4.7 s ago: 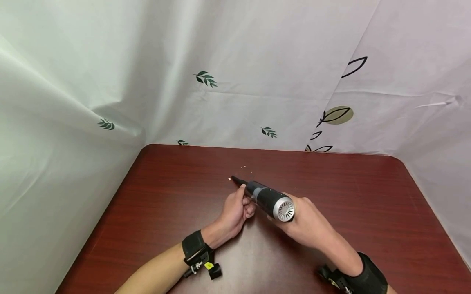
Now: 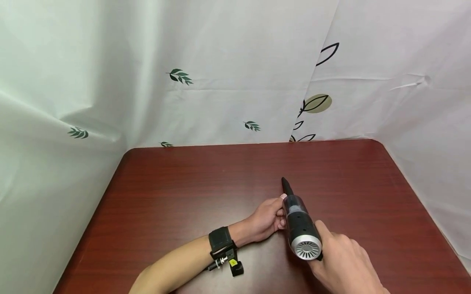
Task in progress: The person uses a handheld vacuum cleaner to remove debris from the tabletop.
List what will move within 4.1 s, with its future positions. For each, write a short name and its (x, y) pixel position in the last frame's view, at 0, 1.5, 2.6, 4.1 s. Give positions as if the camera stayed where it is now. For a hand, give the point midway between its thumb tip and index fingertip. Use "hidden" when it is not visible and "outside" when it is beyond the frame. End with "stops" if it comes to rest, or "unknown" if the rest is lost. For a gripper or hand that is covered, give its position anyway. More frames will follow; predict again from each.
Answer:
black handheld vacuum cleaner: (300, 224) (319, 222) (293, 183) hidden
left hand: (290, 205) (292, 200) (247, 177) unknown
right hand: (316, 250) (318, 246) (299, 197) unknown

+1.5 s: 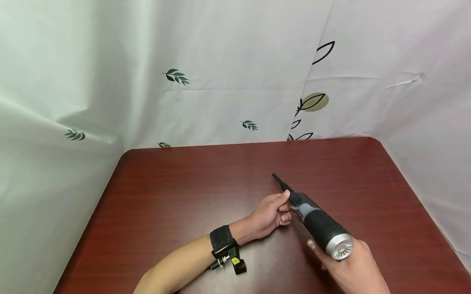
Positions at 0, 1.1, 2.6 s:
black handheld vacuum cleaner: (316, 220) (290, 182) hidden
left hand: (289, 199) (245, 176) unknown
right hand: (316, 244) (297, 195) unknown

